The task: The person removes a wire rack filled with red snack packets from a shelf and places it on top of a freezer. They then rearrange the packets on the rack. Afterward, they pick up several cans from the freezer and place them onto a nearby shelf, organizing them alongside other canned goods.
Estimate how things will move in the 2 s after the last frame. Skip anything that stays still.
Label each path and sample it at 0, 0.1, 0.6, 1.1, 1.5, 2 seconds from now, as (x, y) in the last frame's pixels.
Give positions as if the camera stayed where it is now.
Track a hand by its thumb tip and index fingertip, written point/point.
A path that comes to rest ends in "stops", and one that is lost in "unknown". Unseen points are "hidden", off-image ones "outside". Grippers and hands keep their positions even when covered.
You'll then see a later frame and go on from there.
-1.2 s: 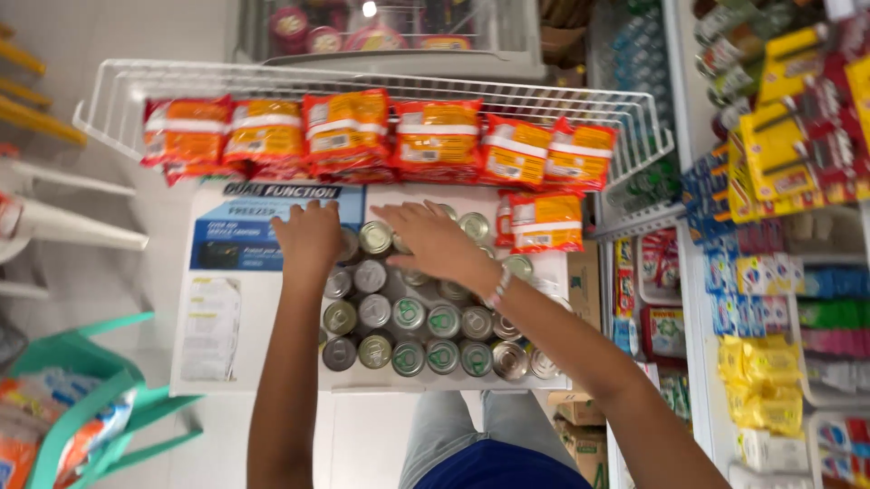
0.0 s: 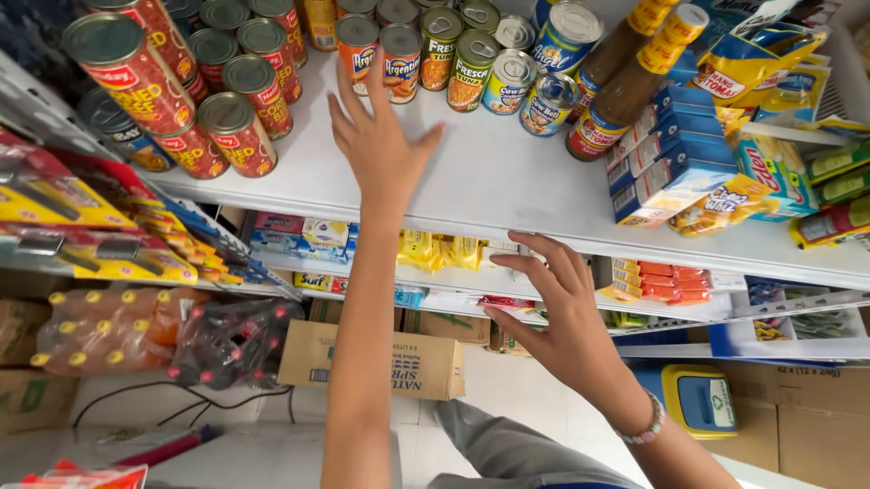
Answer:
pair of orange Argentina cans: (378, 58) (378, 58) (375, 108) (362, 209) (344, 284) outside
single small orange can: (397, 16) (397, 16) (390, 78) (373, 147) (369, 164) (356, 386)
left hand: (440, 130)/(375, 54) (437, 78)/outside (419, 132)/(382, 87) (412, 228)/(377, 186) (406, 284)/(362, 257) outside
right hand: (488, 314)/(498, 262) (497, 299)/(502, 248) (479, 294)/(488, 253) (429, 199)/(416, 173) (361, 204)/(354, 164) (386, 375)/(382, 332)

